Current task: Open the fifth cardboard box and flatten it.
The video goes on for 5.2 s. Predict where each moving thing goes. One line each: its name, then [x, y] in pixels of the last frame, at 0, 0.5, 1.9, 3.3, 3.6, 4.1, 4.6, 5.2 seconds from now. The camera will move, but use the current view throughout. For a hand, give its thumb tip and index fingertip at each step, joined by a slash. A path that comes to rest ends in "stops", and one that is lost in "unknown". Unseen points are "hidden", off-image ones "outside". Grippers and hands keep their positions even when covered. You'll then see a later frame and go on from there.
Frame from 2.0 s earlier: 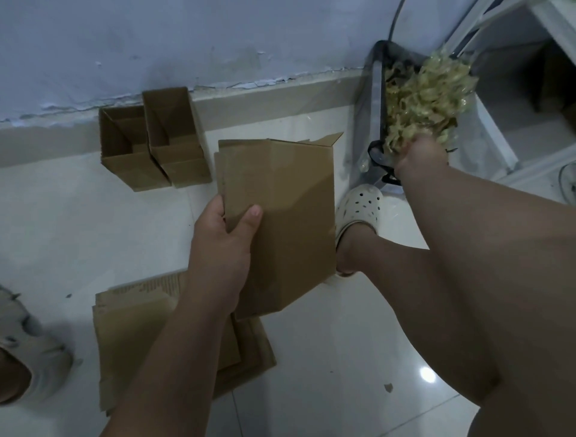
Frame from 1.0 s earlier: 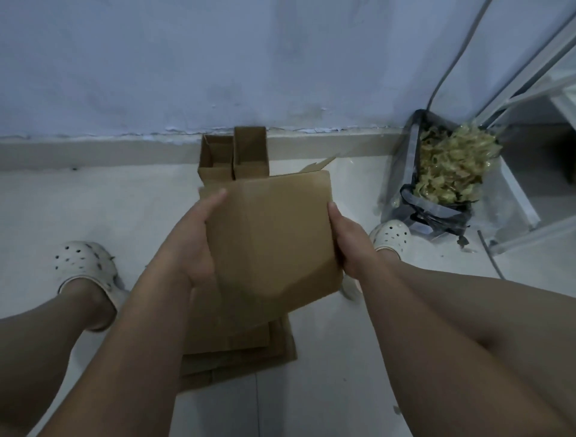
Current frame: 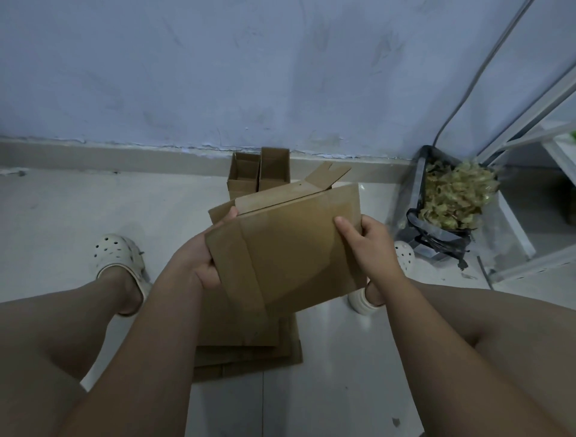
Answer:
cardboard box with yellow fragile sticker: [286, 250] [296, 229] [283, 250] [289, 252] [274, 277] [247, 296] [238, 306] [253, 287]
left hand: [242, 211]/[259, 225] [230, 214]/[253, 231] [238, 222]/[231, 222] [214, 254]/[192, 267] [202, 269]/[203, 285] [183, 321]/[188, 329] [241, 342]/[243, 310] [250, 333]/[254, 298]
right hand: [335, 217]/[342, 237] [362, 192]/[345, 193] [315, 239]/[336, 222] [334, 250]/[338, 248] [317, 266]/[322, 261] [290, 305]/[302, 274] [279, 345]/[280, 303] [267, 247]/[265, 244]

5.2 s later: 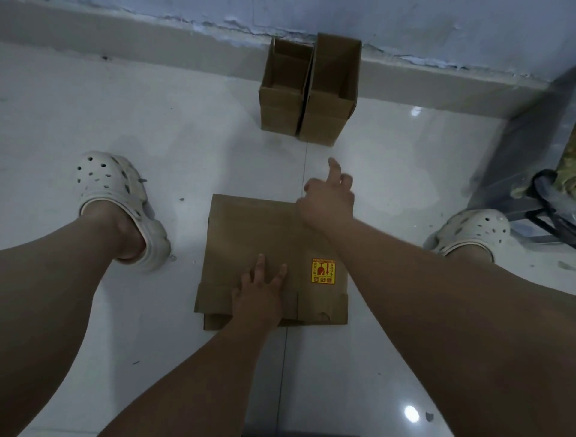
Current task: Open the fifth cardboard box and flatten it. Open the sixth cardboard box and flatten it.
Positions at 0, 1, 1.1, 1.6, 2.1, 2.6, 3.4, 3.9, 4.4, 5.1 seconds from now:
small taped cardboard box: [331, 90] [381, 143] [380, 160] [365, 229] [340, 313] [311, 294] [310, 299] [300, 311] [301, 312] [308, 312]
left hand: [275, 304]/[284, 260] [317, 240]/[319, 239] [310, 218]/[311, 215] [265, 180]/[286, 199] [287, 249]/[267, 230] [285, 260]/[251, 247] [282, 268]/[265, 237] [281, 284]/[258, 262] [280, 286]/[247, 271] [279, 281]/[267, 262]
right hand: [309, 200]/[307, 195] [371, 158]/[363, 159] [392, 170]/[377, 155] [436, 227]/[426, 219] [389, 239]/[374, 235] [340, 278]/[348, 258] [335, 281]/[346, 274] [333, 276]/[342, 231] [336, 279]/[328, 246] [342, 278]/[336, 248]

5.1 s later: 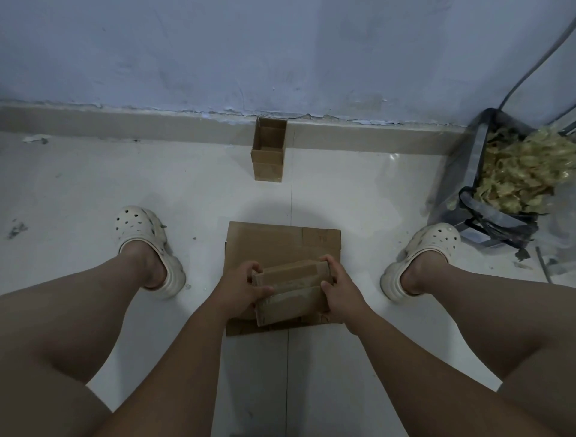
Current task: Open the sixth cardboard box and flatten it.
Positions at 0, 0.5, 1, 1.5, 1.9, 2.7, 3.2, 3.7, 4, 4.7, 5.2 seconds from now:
left hand: [274, 286]/[264, 273] [268, 299]/[252, 286] [273, 293]/[260, 278] [258, 292]/[259, 292] [260, 289]/[259, 294] [267, 280]/[263, 274] [267, 290]/[260, 291] [264, 289]/[262, 283] [260, 278]/[260, 286] [259, 282]/[261, 288] [256, 266]/[259, 275]
right hand: [323, 281]/[315, 256] [319, 286]/[312, 262] [323, 285]/[313, 261] [323, 287]/[314, 264] [323, 287]/[315, 263] [306, 273]/[320, 259] [300, 285]/[318, 264] [298, 284]/[314, 261] [301, 283]/[316, 260] [303, 285]/[316, 263] [307, 278]/[323, 259]

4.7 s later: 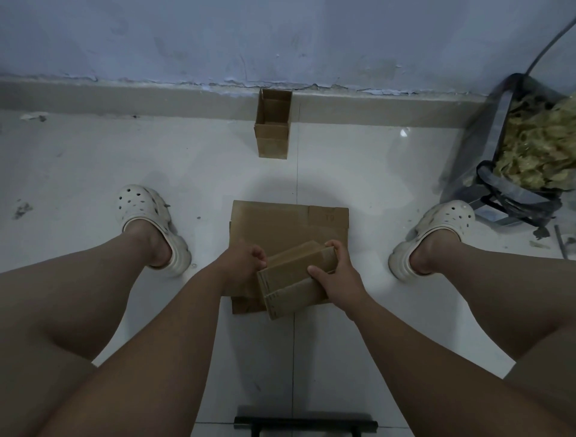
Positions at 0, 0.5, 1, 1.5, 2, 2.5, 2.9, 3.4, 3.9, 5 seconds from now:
small taped cardboard box: [294, 279] [300, 273] [301, 268] [300, 268] [305, 264] [311, 254] [315, 251] [315, 249] [300, 252] [302, 245]
left hand: [264, 261]/[266, 267] [260, 245]/[264, 254] [258, 234]/[261, 225] [262, 238]/[269, 246] [259, 230]/[267, 240] [277, 231]/[273, 233] [277, 229]/[274, 243] [284, 235]/[285, 243] [270, 233]/[271, 236] [266, 239]/[274, 226]
right hand: [309, 264]/[323, 242] [313, 258]/[329, 238] [318, 252]/[336, 236] [315, 253]/[332, 235] [320, 249]/[338, 234] [328, 245]/[344, 234] [329, 242]/[346, 232] [329, 237]/[346, 231] [298, 251]/[308, 218] [292, 267]/[298, 213]

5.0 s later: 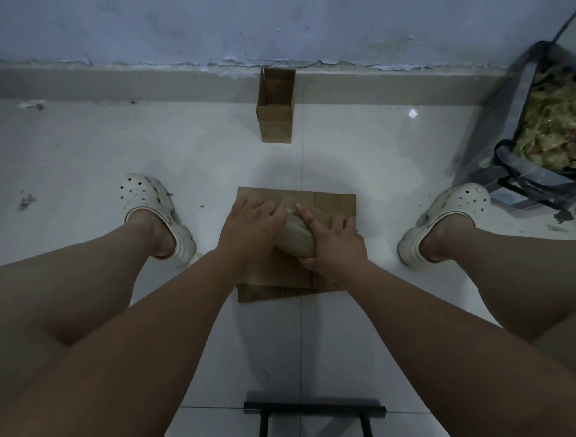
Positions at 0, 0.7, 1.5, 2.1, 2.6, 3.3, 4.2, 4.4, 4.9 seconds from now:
small taped cardboard box: [308, 232] [303, 229] [299, 228] [297, 222] [305, 204] [302, 225] [300, 242] [306, 252] [306, 260]
left hand: [270, 227]/[279, 214] [264, 224]/[251, 226] [272, 232]/[276, 251] [249, 237]/[253, 218] [264, 211]/[263, 224] [279, 184]/[274, 178] [276, 194]/[271, 188] [266, 217]/[267, 217] [284, 234]/[275, 236]
right hand: [297, 256]/[303, 200] [298, 253]/[304, 195] [296, 255]/[303, 197] [296, 249]/[302, 192] [308, 203]/[321, 161] [315, 209]/[309, 188] [313, 208]/[318, 192] [330, 217]/[337, 209] [338, 226]/[331, 243]

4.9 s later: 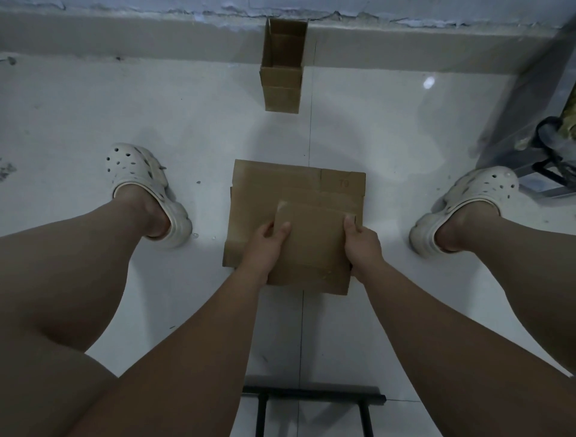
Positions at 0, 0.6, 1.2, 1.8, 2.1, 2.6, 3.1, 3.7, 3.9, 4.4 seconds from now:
small taped cardboard box: [312, 247] [325, 210] [306, 221] [303, 224] stops
left hand: [290, 219]/[280, 220] [333, 196]/[305, 150] [288, 194]/[269, 171] [277, 200]/[271, 194] [266, 189]/[263, 189] [283, 185]/[271, 189] [280, 192]/[274, 192] [281, 198]/[262, 202] [279, 188]/[266, 196] [272, 193]/[271, 200]
right hand: [349, 211]/[340, 229] [343, 179]/[327, 198] [303, 199]/[300, 164] [302, 201]/[293, 170] [300, 203]/[291, 171] stops

